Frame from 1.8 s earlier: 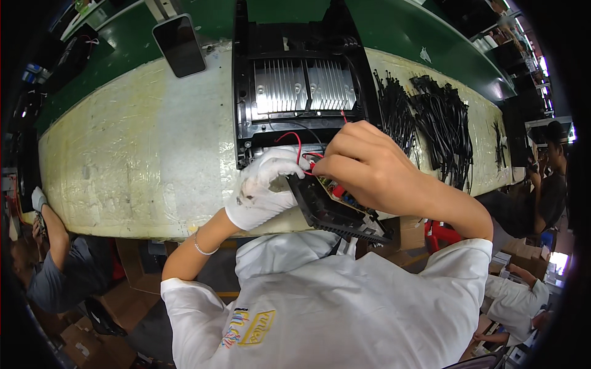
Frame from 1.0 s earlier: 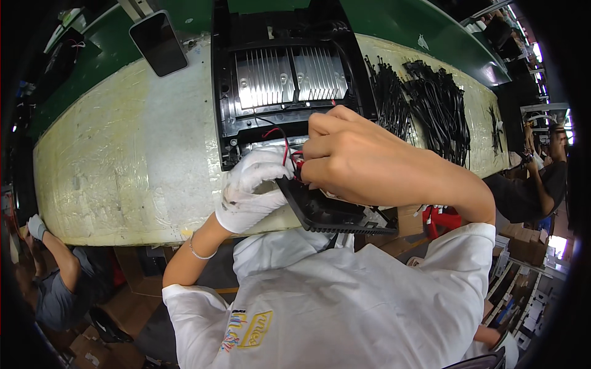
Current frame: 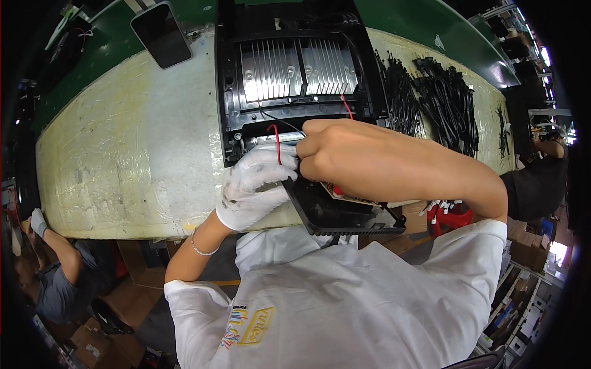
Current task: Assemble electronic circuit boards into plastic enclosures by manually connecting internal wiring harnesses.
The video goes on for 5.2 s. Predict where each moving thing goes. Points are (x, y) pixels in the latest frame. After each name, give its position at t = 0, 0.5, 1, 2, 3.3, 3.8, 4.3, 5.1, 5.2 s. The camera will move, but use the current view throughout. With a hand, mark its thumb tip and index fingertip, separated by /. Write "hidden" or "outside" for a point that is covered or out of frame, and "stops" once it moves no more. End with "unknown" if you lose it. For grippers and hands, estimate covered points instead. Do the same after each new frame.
black plastic enclosure with heatsink: (299, 74) (299, 74) (299, 74) (296, 71) outside stops
black cover with circuit board: (342, 208) (341, 207) (346, 209) outside stops
left hand: (293, 189)/(294, 178) (291, 187)/(289, 170) (288, 195)/(298, 180) (269, 93)/(220, 25) (290, 79)/(276, 53) (283, 77)/(267, 53) (290, 86)/(276, 62) (284, 87)/(276, 63) (283, 86)/(275, 63)
right hand: (341, 178)/(337, 172) (330, 171)/(314, 164) (336, 180)/(328, 171) outside (312, 74)/(314, 68) (284, 49)/(283, 34) (286, 52)/(287, 37) (326, 166)/(328, 124) (346, 155)/(354, 114)

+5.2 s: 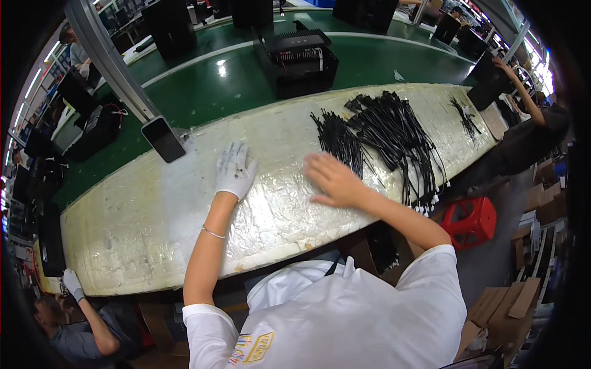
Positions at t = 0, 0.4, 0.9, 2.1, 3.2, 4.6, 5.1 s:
black plastic enclosure with heatsink: (50, 240) (50, 240) (50, 240) (160, 253) (259, 149) (263, 145) (257, 145)
black cover with circuit board: hidden hidden (61, 255) (147, 269) (249, 140) (295, 239) (298, 240)
left hand: (254, 162)/(245, 146) (254, 160)/(245, 145) (247, 176)/(238, 167) (131, 300)/(123, 283) (217, 148)/(214, 141) (272, 275)/(268, 257) (266, 226)/(263, 211)
right hand: (310, 199)/(307, 166) (325, 144)/(328, 120) (265, 147)/(264, 132) (230, 254)/(208, 238) (297, 129)/(295, 117) (357, 213)/(346, 201) (314, 180)/(316, 167)

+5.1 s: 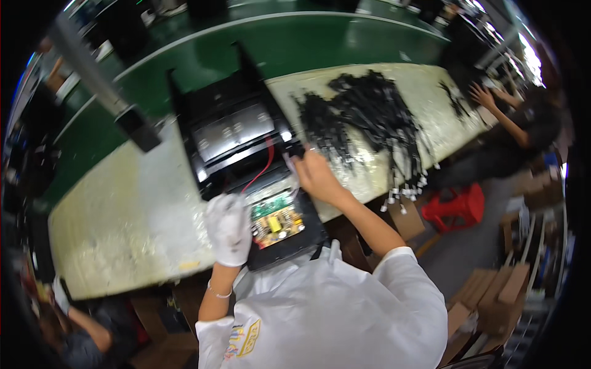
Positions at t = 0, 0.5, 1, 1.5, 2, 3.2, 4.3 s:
bundled black power cord: hidden hidden (402, 87) (224, 117) (262, 158) (273, 160) (251, 111)
left hand: (245, 214)/(241, 198) (242, 237)/(214, 223) (307, 213)/(306, 180) (114, 85)/(136, 78) (252, 51)/(232, 31) (273, 63)/(244, 45) (279, 189)/(275, 182)
right hand: (295, 164)/(298, 150) (378, 127)/(388, 124) (423, 108)/(428, 105) (273, 200)/(265, 201) (293, 195)/(291, 190) (300, 203)/(296, 200) (329, 148)/(322, 143)

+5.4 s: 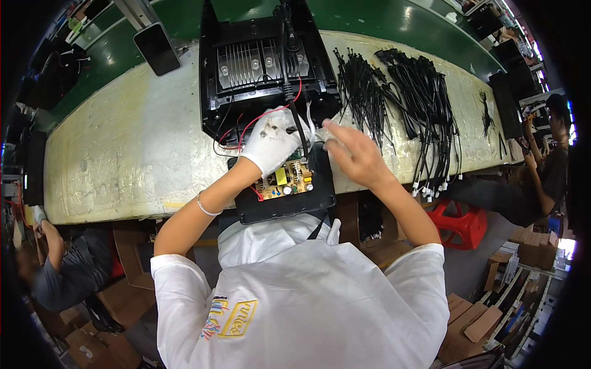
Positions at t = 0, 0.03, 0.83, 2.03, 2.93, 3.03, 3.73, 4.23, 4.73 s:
black cover with circuit board: (284, 184) (284, 184) (284, 179) (285, 180) (290, 174) (290, 174) (290, 174) (303, 193) (302, 180)
bundled black power cord: (290, 55) (290, 55) (291, 44) (292, 44) (287, 28) stops
black zip tie: (319, 127) (312, 134) (327, 136) (324, 137) (339, 132) (340, 135) (338, 133) hidden hidden
left hand: (305, 137)/(304, 133) (304, 137)/(303, 133) (302, 145)/(323, 130) (302, 154)/(319, 131) (316, 135)/(307, 119) (323, 142)/(301, 118) (298, 195)/(289, 171) (292, 244)/(300, 236) (286, 188)/(272, 162)
right hand: (331, 141)/(332, 137) (326, 146)/(328, 144) (329, 141)/(332, 136) (328, 140)/(330, 135) (354, 135)/(355, 134) (351, 136)/(350, 134) (350, 141)/(352, 124) (259, 144)/(253, 146) (279, 162)/(286, 136)

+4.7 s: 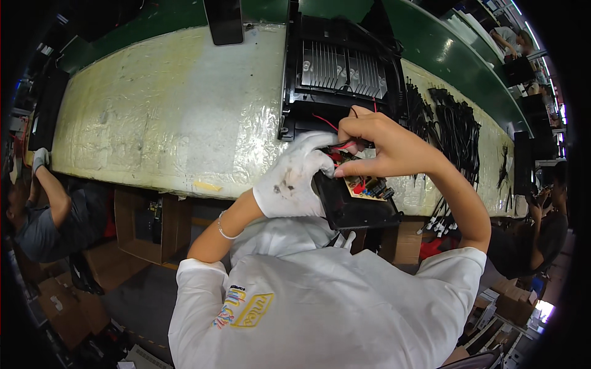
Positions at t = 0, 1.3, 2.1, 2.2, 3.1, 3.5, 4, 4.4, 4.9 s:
black plastic enclosure with heatsink: (344, 74) (344, 74) (344, 74) (344, 74) (344, 74) (336, 74) (376, 23) (393, 21) (393, 21)
black cover with circuit board: (356, 196) (359, 196) (360, 205) (361, 201) (350, 103) (323, 78) (380, 5) (398, 4) (398, 4)
black plastic enclosure with heatsink: hidden hidden hidden hidden (74, 104) (74, 104) (74, 104) (74, 104) (115, 119)
left hand: (334, 198)/(329, 171) (325, 171)/(326, 157) (327, 171)/(328, 150) (326, 169)/(325, 149) (311, 98)/(288, 65) (320, 113)/(309, 50) outside outside (89, 139)/(80, 138)
right hand: (342, 174)/(353, 151) (348, 147)/(344, 139) (355, 149)/(342, 130) (356, 148)/(344, 134) (402, 83)/(420, 69) (409, 86)/(411, 59) (407, 45)/(414, 47) (265, 88)/(258, 64) (171, 102)/(169, 91)

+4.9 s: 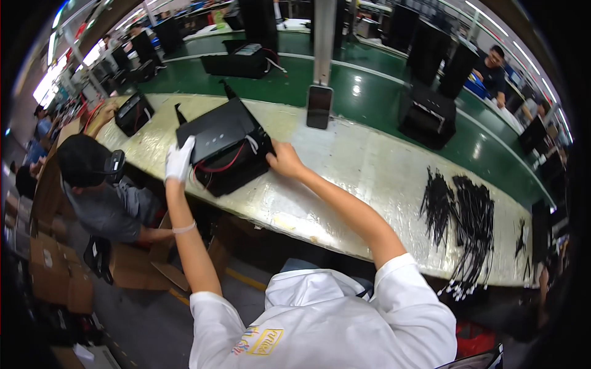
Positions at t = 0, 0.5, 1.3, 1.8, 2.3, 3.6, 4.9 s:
black plastic enclosure with heatsink: (226, 146) (346, 211) (385, 153) stops
black cover with circuit board: (216, 130) (345, 244) (393, 188) (359, 250) (369, 245) stops
bundled black power cord: hidden hidden hidden hidden hidden (526, 202) (417, 163)
left hand: (188, 150)/(177, 145) (305, 228)/(304, 219) (360, 179)/(360, 169) (325, 271)/(331, 247) (356, 238)/(364, 222) (445, 207)/(449, 194) (423, 134)/(438, 128)
right hand: (265, 155)/(265, 147) (387, 272)/(388, 253) (425, 198)/(430, 178) (465, 230)/(473, 227) (466, 225)/(472, 223) (539, 189)/(526, 192) (393, 229)/(392, 228)

